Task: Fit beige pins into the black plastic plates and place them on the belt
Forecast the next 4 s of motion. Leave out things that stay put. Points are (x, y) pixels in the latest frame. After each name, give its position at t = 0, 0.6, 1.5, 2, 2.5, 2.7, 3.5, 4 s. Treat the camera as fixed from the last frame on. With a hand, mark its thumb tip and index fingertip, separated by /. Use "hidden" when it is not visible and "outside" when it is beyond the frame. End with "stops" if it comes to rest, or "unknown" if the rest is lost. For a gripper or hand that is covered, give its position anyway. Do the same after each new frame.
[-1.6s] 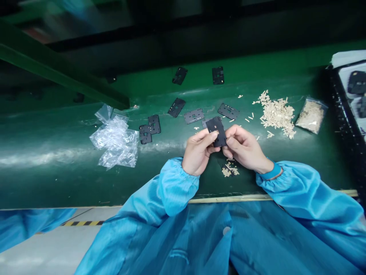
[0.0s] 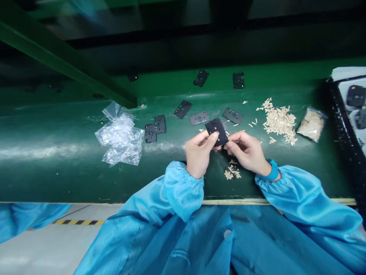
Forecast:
black plastic plate: (217, 132) (237, 110) (309, 60) stops
black plastic plate: hidden hidden (221, 130) (219, 134) (221, 138) (221, 141) (216, 132) (215, 131)
left hand: (219, 133)/(219, 131) (221, 114)/(222, 116) (224, 129)/(222, 128) (222, 137)/(222, 134) (226, 140)/(225, 138) (232, 143)/(227, 142) (227, 138)/(222, 132) (225, 137)/(219, 133)
right hand: (226, 144)/(228, 144) (241, 115)/(246, 117) (241, 163)/(241, 163) (234, 159)/(233, 160) (234, 163)/(233, 164) (236, 163)/(236, 164) (225, 141)/(229, 132) (227, 135)/(228, 135)

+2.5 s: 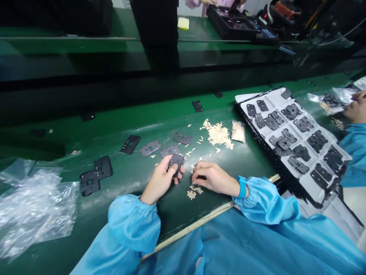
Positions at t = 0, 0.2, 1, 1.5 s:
black plastic plate: (176, 163) (176, 166) (169, 159) (167, 158)
left hand: (180, 163)/(180, 161) (185, 165)/(183, 164) (179, 162)/(175, 157) (178, 161)/(173, 159)
right hand: (193, 182)/(193, 183) (193, 182)/(194, 183) (177, 166)/(180, 156) (178, 160)/(181, 159)

